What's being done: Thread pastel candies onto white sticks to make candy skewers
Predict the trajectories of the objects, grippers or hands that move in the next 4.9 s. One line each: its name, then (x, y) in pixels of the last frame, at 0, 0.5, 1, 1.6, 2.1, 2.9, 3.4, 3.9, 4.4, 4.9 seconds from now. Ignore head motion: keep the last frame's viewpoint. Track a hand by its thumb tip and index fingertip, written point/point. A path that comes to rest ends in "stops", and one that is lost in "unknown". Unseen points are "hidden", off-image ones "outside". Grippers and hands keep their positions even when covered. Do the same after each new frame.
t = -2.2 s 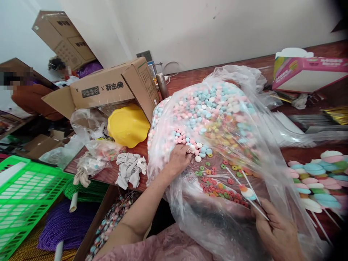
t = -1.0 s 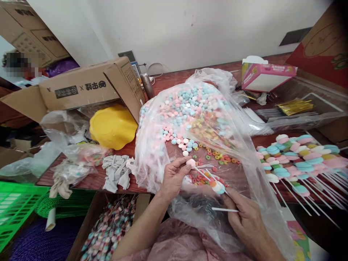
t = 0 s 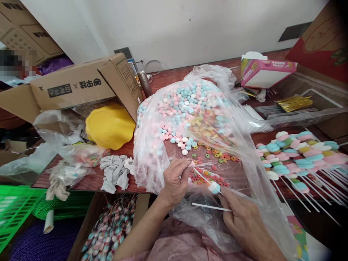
white stick with blue marshmallow and orange ring: (210, 184) (208, 184) (205, 182) (207, 181) (211, 181) (233, 174) (225, 177) (213, 175) (210, 177) (209, 177)
bare white stick: (211, 207) (209, 210) (209, 204) (213, 202) (218, 200) (243, 193) (232, 197) (216, 192) (221, 197) (215, 194)
pink marshmallow: (190, 163) (191, 164) (190, 163) (192, 163) (206, 175) (228, 168) (218, 170) (206, 169) (203, 172) (203, 172)
green gummy ring: hidden hidden hidden hidden hidden hidden (197, 150) (195, 159) (198, 170) (198, 169)
left hand: (191, 168)/(196, 163) (191, 168)/(196, 165) (193, 167)/(192, 160) (193, 166)/(194, 159) (207, 180)/(212, 174) (207, 159)/(211, 159) (198, 155)/(201, 149) (196, 157)/(195, 153) (192, 159)/(190, 155) (199, 168)/(196, 159)
right hand: (226, 200)/(215, 193) (223, 202)/(211, 191) (215, 195)/(207, 193) (214, 193)/(207, 193) (218, 191)/(214, 199) (243, 189)/(236, 189) (235, 190)/(228, 187) (226, 188)/(217, 179) (221, 187)/(212, 183) (223, 189)/(213, 183)

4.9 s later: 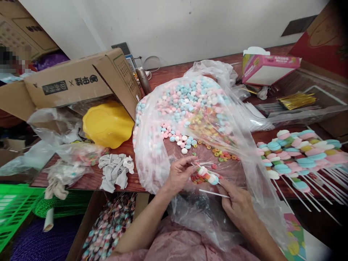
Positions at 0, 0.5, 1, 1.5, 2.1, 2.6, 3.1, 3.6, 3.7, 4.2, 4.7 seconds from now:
bare white stick: (214, 194) (219, 193) (221, 191) (220, 193) (220, 194) (219, 194) (217, 191) (216, 190) (215, 189) (211, 187) (208, 194)
green gummy ring: (198, 168) (206, 170) (203, 168) (202, 169) (202, 169) (201, 169) (202, 169) (201, 168) (201, 168) (200, 167) (197, 167)
pink marshmallow: hidden hidden hidden (180, 143) (185, 149) (190, 157) (192, 159) stops
left hand: (199, 167)/(196, 158) (207, 169)/(202, 156) (183, 144)/(183, 146) (181, 142)/(182, 144) (184, 148)/(187, 148) (193, 158)/(191, 153) (194, 160)/(192, 154) (192, 162)/(190, 158) (192, 162)/(191, 158) (191, 168)/(199, 164) (190, 164)/(199, 159)
right hand: (223, 188)/(213, 182) (222, 187)/(212, 183) (222, 186)/(211, 179) (220, 187)/(211, 180) (221, 186)/(213, 182) (220, 186)/(212, 185) (220, 186)/(213, 185) (220, 186)/(214, 187) (220, 186)/(214, 186) (220, 185)/(213, 183) (216, 188)/(208, 187)

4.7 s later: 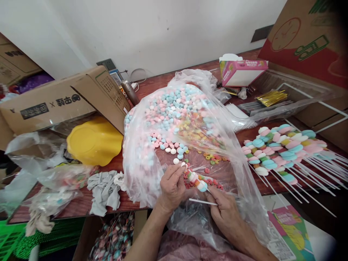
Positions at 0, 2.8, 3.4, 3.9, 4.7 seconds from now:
bare white stick: (203, 202) (262, 194) (238, 192) (224, 201) (206, 207)
white skewer stick: hidden (239, 175) (224, 178) (214, 180) (197, 184)
white marshmallow: hidden hidden hidden (173, 159) (181, 172)
left hand: (181, 173)/(189, 167) (176, 160)/(175, 163) (167, 148)/(170, 151) (176, 161)/(176, 155) (184, 175)/(180, 168)
right hand: (210, 194)/(202, 194) (241, 192)/(232, 191) (232, 193)/(224, 187) (228, 197)/(214, 184) (215, 201)/(198, 185)

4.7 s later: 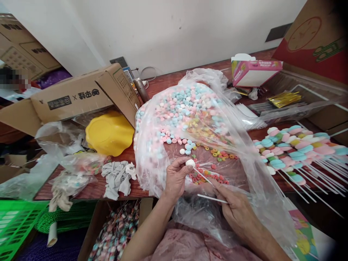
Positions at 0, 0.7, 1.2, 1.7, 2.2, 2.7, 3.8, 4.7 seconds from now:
bare white stick: (212, 199) (208, 201) (212, 193) (229, 187) (250, 176) (252, 176) (223, 186) (218, 185)
white skewer stick: (204, 178) (203, 180) (206, 177) (218, 172) (238, 164) (239, 165) (219, 171) (215, 171)
white marshmallow: (190, 164) (194, 165) (194, 162) (221, 171) (237, 162) (238, 162) (218, 169) (213, 169)
left hand: (194, 166)/(189, 160) (196, 168)/(197, 165) (200, 165)/(197, 156) (218, 170)/(223, 165) (217, 141)/(223, 141) (213, 147)/(216, 149) (206, 157)/(204, 156) (205, 161)/(206, 161)
right hand: (221, 193)/(205, 178) (215, 195)/(200, 182) (211, 187)/(198, 177) (225, 185)/(215, 180) (240, 177)/(238, 188) (240, 177)/(241, 190) (232, 183)/(220, 178) (228, 183)/(216, 176)

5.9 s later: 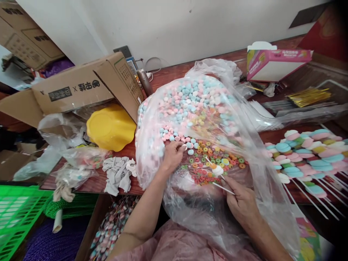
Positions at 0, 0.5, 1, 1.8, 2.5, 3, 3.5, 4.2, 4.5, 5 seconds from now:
bare white stick: (223, 188) (222, 189) (221, 194) (215, 194) (213, 188) (211, 192) (208, 196) (215, 193) stops
white skewer stick: (219, 173) (218, 171) (216, 174) (216, 175) (216, 173) (215, 175) (212, 177) (214, 173) stops
white marshmallow: (218, 171) (217, 171) (216, 173) (214, 172) (213, 169) (212, 172) (209, 174) (213, 172) stops
orange gummy ring: (214, 167) (213, 166) (211, 169) (209, 167) (210, 164) (209, 167) (204, 169) (208, 166) stops
blue and white marshmallow: (184, 147) (194, 155) (199, 156) (206, 158) (206, 157) (205, 161) (201, 161) (200, 157) stops
left hand: (186, 147)/(188, 148) (196, 157)/(197, 156) (204, 159)/(198, 152) (205, 161)/(209, 160) (209, 159)/(205, 149) (211, 165)/(210, 156) (205, 162)/(205, 157) (202, 156)/(201, 150) (205, 158)/(203, 152) (201, 158)/(198, 150)
right hand: (228, 185)/(217, 178) (224, 184)/(216, 177) (225, 187)/(214, 177) (225, 186)/(216, 177) (224, 184)/(213, 175) (223, 188)/(212, 174) (223, 191)/(211, 179) (229, 194)/(213, 176) stops

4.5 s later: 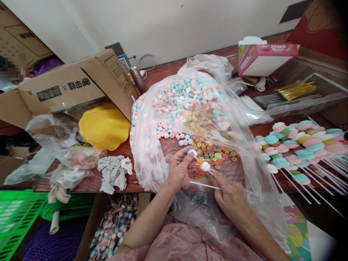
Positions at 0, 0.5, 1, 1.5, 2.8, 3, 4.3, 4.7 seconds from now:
bare white stick: (206, 186) (206, 187) (206, 187) (205, 185) (229, 178) (231, 178) (224, 182) (222, 184)
white skewer stick: (206, 167) (207, 169) (206, 169) (208, 170) (227, 163) (226, 163) (220, 165) (220, 165)
white marshmallow: (206, 167) (206, 167) (205, 167) (206, 168) (228, 165) (227, 166) (222, 167) (221, 168)
orange gummy ring: (201, 162) (201, 164) (201, 164) (202, 164) (225, 160) (224, 161) (218, 162) (218, 163)
blue and white marshmallow: (192, 153) (190, 153) (192, 153) (198, 156) (221, 155) (220, 156) (215, 158) (214, 159)
left hand: (196, 153)/(195, 148) (193, 153)/(191, 146) (194, 153)/(193, 147) (199, 161)/(201, 153) (186, 153)/(189, 150) (186, 157)/(189, 158) (180, 158)/(183, 159) (186, 165)/(189, 167)
right hand: (220, 185)/(207, 172) (220, 184)/(208, 171) (218, 182)/(207, 171) (218, 183)/(207, 171) (234, 178)/(225, 171) (233, 178)/(224, 171) (230, 178)/(220, 171) (228, 178)/(220, 172)

